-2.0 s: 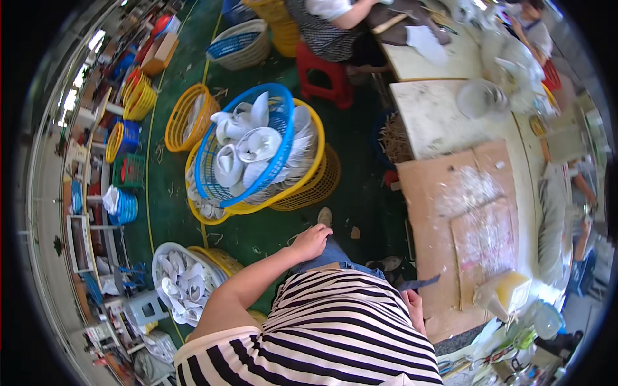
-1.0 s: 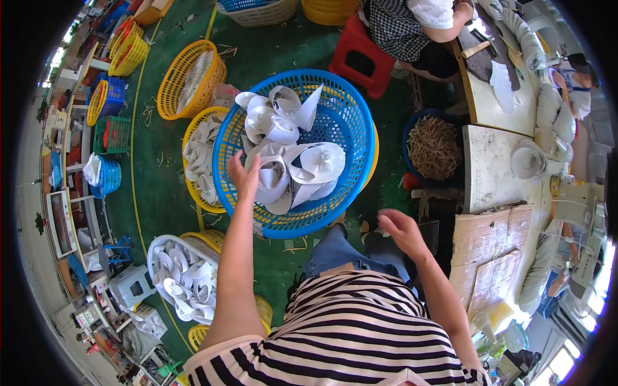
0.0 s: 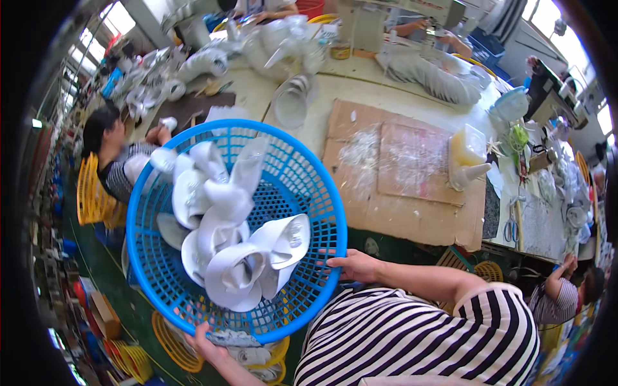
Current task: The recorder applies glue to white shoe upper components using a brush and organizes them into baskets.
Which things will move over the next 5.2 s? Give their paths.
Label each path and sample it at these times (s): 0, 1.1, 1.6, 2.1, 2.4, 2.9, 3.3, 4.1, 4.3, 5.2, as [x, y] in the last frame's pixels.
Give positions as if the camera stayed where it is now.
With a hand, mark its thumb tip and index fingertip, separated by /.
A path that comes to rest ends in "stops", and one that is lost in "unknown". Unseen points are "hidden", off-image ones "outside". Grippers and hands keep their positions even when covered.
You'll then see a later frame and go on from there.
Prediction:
blue plastic basket: [237, 232] [349, 55] [221, 293] [227, 316] [248, 270] stops
white shoe upper: hidden hidden [318, 180] [318, 180] [318, 180] [339, 140] [330, 111] [400, 118] [445, 135] [478, 116]
white shoe upper: hidden hidden hidden [357, 171] [357, 171] [357, 170] [338, 140] [308, 134] stops
left hand: [203, 325]/[178, 309] [343, 22]/outside [211, 381]/[193, 370] [262, 354]/[262, 354] [200, 262]/[182, 259] [340, 170]/[332, 151] [331, 131]/[329, 122] [371, 152]/[366, 128] [409, 186]/[417, 158] [459, 145]/[454, 129]
right hand: [329, 263]/[320, 252] [310, 180]/[298, 182] [317, 247]/[315, 260] [345, 246]/[342, 252] [376, 193]/[373, 198] [404, 121]/[418, 115] [384, 116]/[396, 106] [398, 185]/[391, 171] [436, 179]/[422, 175] [465, 171]/[462, 178]

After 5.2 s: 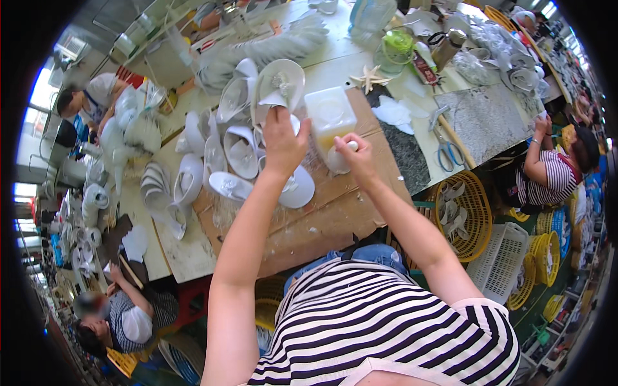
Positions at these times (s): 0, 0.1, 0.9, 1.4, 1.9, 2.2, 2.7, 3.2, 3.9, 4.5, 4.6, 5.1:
white shoe upper: [279, 91] [301, 81] [314, 81] [251, 179] [273, 210] [273, 219] [277, 215] [292, 198] [291, 175] [281, 162] [290, 163] [305, 157]
translucent cone-shaped glue cap: [342, 156] [341, 154] [401, 113] [334, 86] stops
green glue brush: hidden hidden [356, 157] [356, 157] [353, 153] [366, 173] [375, 153] [343, 165] [310, 183] [355, 160] [360, 150] [357, 176]
left hand: [305, 119]/[287, 106] [328, 111]/[304, 96] [338, 113]/[313, 100] [249, 206]/[259, 204] [270, 226]/[276, 223] [269, 234]/[275, 231] [271, 228]/[278, 227] [277, 210]/[291, 209] [267, 193]/[288, 181] [251, 182]/[271, 169] [254, 182]/[274, 171] [281, 181]/[289, 168]
right hand: [336, 140]/[339, 150] [334, 141]/[338, 150] [440, 96]/[431, 99] [367, 80]/[367, 71] [361, 153]/[360, 146] [377, 169]/[373, 165] [385, 153]/[384, 150] [362, 149]/[356, 156] [332, 189]/[323, 178] [374, 160]/[367, 151] [384, 142]/[372, 140] [370, 180]/[370, 176]

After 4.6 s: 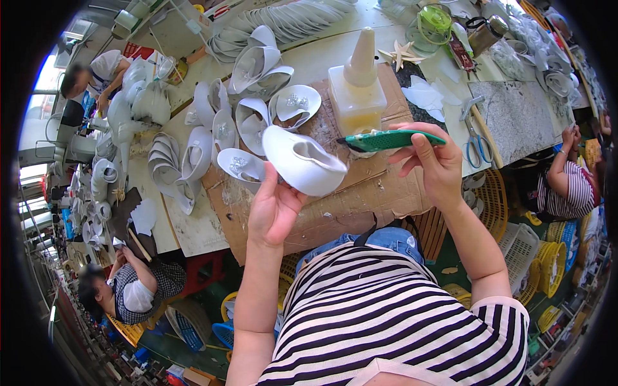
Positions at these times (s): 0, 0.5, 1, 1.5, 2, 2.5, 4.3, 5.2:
white shoe upper: [303, 161] [312, 155] [303, 157] [298, 167] [308, 179] [307, 192] [334, 212] [345, 201]
green glue brush: [389, 141] [383, 172] [403, 144] [391, 149] [363, 198] [382, 186] [369, 211] [419, 181]
left hand: [265, 165]/[287, 152] [295, 165]/[305, 150] [283, 172]/[293, 154] [278, 179]/[289, 164] [279, 176]/[292, 161] [283, 195]/[282, 164] [327, 225]/[326, 215] [344, 209]/[338, 199]
right hand: [418, 135]/[403, 131] [397, 180]/[398, 174] [421, 136]/[413, 139] [407, 140]/[400, 142] [378, 204]/[377, 190] [398, 196]/[395, 175] [373, 212]/[371, 206] [431, 176]/[426, 175]

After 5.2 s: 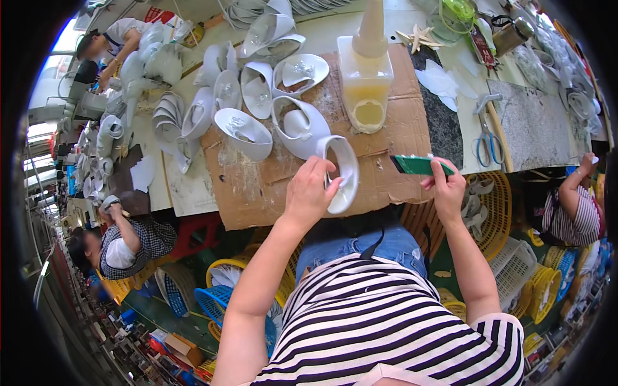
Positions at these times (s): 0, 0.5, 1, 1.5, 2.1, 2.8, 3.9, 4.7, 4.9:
white shoe upper: [338, 174] [343, 167] [358, 173] [352, 177] [337, 179] [353, 179] [331, 155] [360, 147] [349, 145]
green glue brush: [421, 166] [383, 157] [366, 156] [368, 181] [422, 121] [383, 177] [425, 124] [376, 160] [396, 164]
left hand: [336, 182]/[331, 170] [336, 182]/[343, 159] [343, 186]/[351, 163] [342, 203]/[347, 186] [327, 192]/[312, 161] [342, 193]/[328, 154] [317, 174]/[307, 156] [329, 161]/[326, 144] [322, 158]/[320, 141]
right hand: [435, 163]/[430, 161] [394, 152]/[390, 152] [371, 162]/[366, 151] [374, 185]/[372, 179] [446, 119]/[432, 120] [399, 179]/[391, 171] [447, 125]/[434, 125] [384, 168]/[387, 162] [403, 159]/[402, 157]

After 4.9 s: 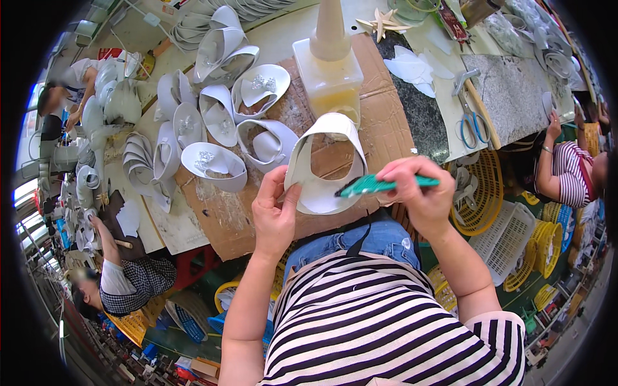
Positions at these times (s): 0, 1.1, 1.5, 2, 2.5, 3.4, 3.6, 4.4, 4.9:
white shoe upper: [326, 164] [314, 154] [319, 160] [332, 173] [344, 180] [293, 185] [278, 185] [321, 185] [287, 213]
green glue brush: [380, 184] [348, 172] [342, 162] [345, 170] [349, 183] [406, 120] [356, 161] [350, 181] [402, 159]
left hand: [299, 184]/[294, 167] [289, 185]/[277, 161] [291, 189]/[285, 165] [309, 180]/[313, 155] [329, 191]/[335, 170] [268, 205]/[265, 182] [267, 210]/[278, 196] [310, 207]/[317, 203] [263, 225]/[262, 207]
right hand: [387, 178]/[386, 175] [357, 187]/[357, 172] [355, 182]/[353, 168] [359, 178]/[352, 166] [363, 180]/[355, 171] [429, 114]/[417, 114] [376, 158]/[368, 154] [357, 193]/[356, 187] [416, 154]/[410, 154]

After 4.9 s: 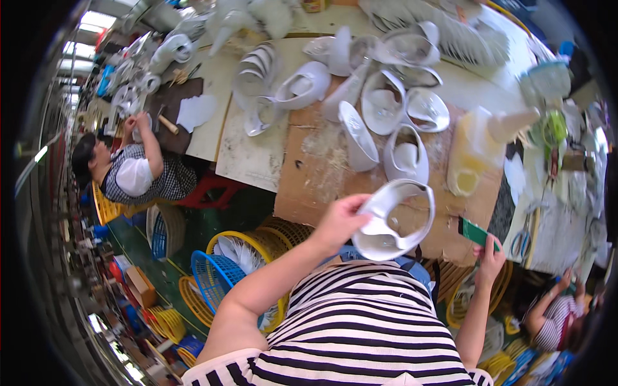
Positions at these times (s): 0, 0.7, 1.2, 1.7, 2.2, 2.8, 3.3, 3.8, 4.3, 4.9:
blue plastic basket: [216, 283] [216, 283] [216, 283] [216, 283] [216, 283] [216, 283] [216, 283] [233, 293] [192, 264] [199, 264]
white shoe upper: [394, 219] [234, 144] [244, 160] [244, 160] [244, 160] [244, 160] [244, 160] [244, 160] hidden hidden
green glue brush: [477, 234] [438, 212] [426, 221] [423, 238] [437, 227] [448, 201] hidden hidden hidden hidden
nested stack of white shoe uppers: [255, 75] [255, 75] [255, 75] [274, 73] [264, 42] [182, 300] [232, 342] [252, 369] [247, 321] [236, 265]
left hand: [370, 216]/[375, 199] [231, 167]/[233, 153] [244, 114]/[227, 102] [269, 73]/[257, 63] [249, 53]/[250, 39] [182, 309]/[179, 310] [233, 348]/[233, 348] [252, 375]/[254, 374] [251, 326]/[254, 324] [240, 270]/[245, 267]
right hand: [489, 237]/[484, 234] [454, 213]/[448, 213] [442, 221]/[436, 222] [440, 240]/[432, 243] [453, 229]/[445, 233] [464, 193]/[464, 197] [385, 213]/[390, 204] [252, 272]/[257, 264] [241, 241]/[249, 229] [260, 249]/[272, 235]

